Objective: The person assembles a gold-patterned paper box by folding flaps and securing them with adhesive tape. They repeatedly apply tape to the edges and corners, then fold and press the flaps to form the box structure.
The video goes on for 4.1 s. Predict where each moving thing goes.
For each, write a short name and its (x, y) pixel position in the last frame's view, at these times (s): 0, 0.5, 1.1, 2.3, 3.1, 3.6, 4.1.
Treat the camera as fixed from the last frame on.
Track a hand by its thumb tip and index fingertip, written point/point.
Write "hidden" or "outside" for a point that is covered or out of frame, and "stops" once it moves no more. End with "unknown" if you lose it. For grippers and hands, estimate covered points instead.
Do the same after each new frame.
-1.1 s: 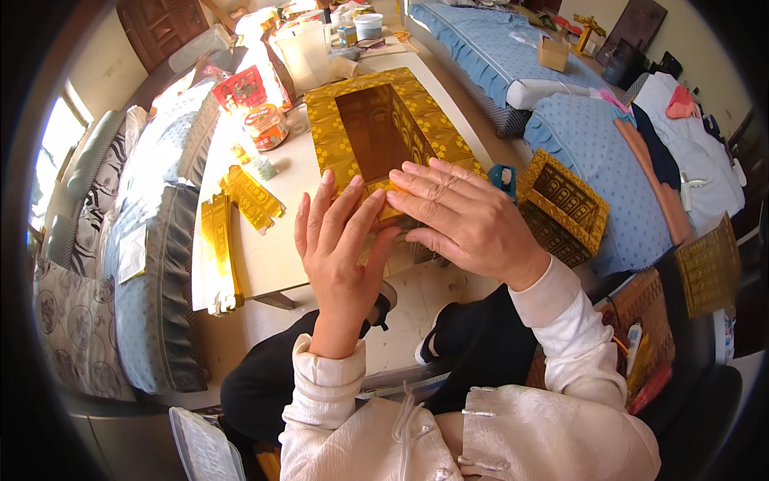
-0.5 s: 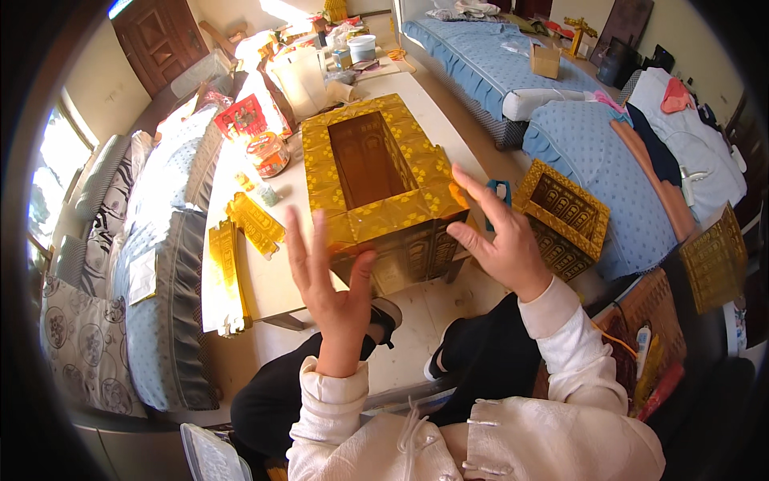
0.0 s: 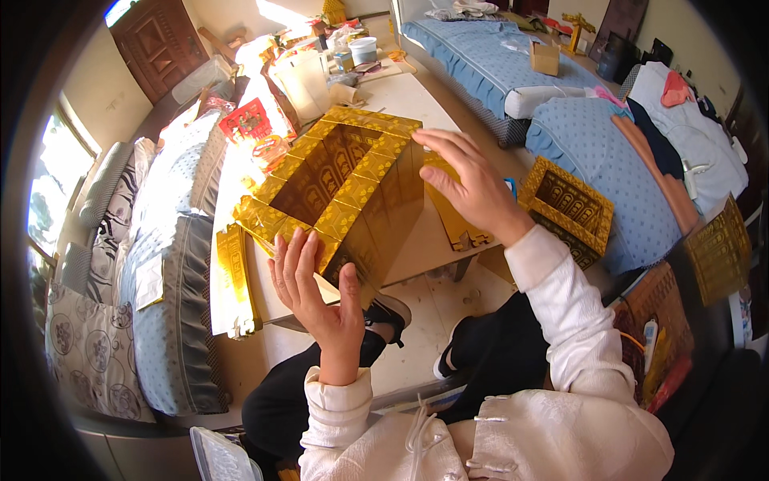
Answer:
large gold-patterned paper box: (342, 202) (314, 196) (328, 208) stops
left hand: (346, 264)/(311, 236) (349, 263)/(329, 235) (389, 291)/(340, 272) (374, 314)/(359, 290) (396, 342)/(399, 330) (418, 379)/(428, 369) (418, 410)/(432, 407)
right hand: (418, 176)/(417, 140) (343, 131)/(344, 114) (357, 128)/(351, 108) (327, 280)/(292, 229) (507, 243)/(524, 220) (499, 186)/(500, 175) (494, 182)/(490, 174)

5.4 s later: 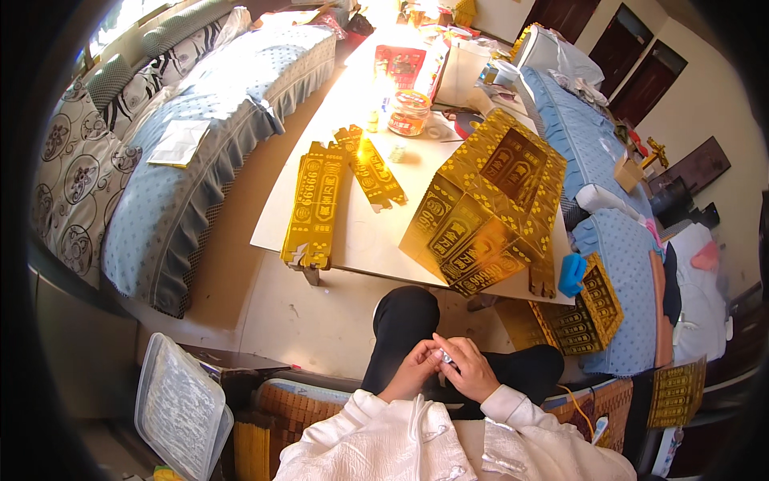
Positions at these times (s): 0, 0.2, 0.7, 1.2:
right hand: (443, 363)/(438, 336) (450, 353)/(450, 333) (456, 351)/(458, 345) (458, 353)/(457, 352)

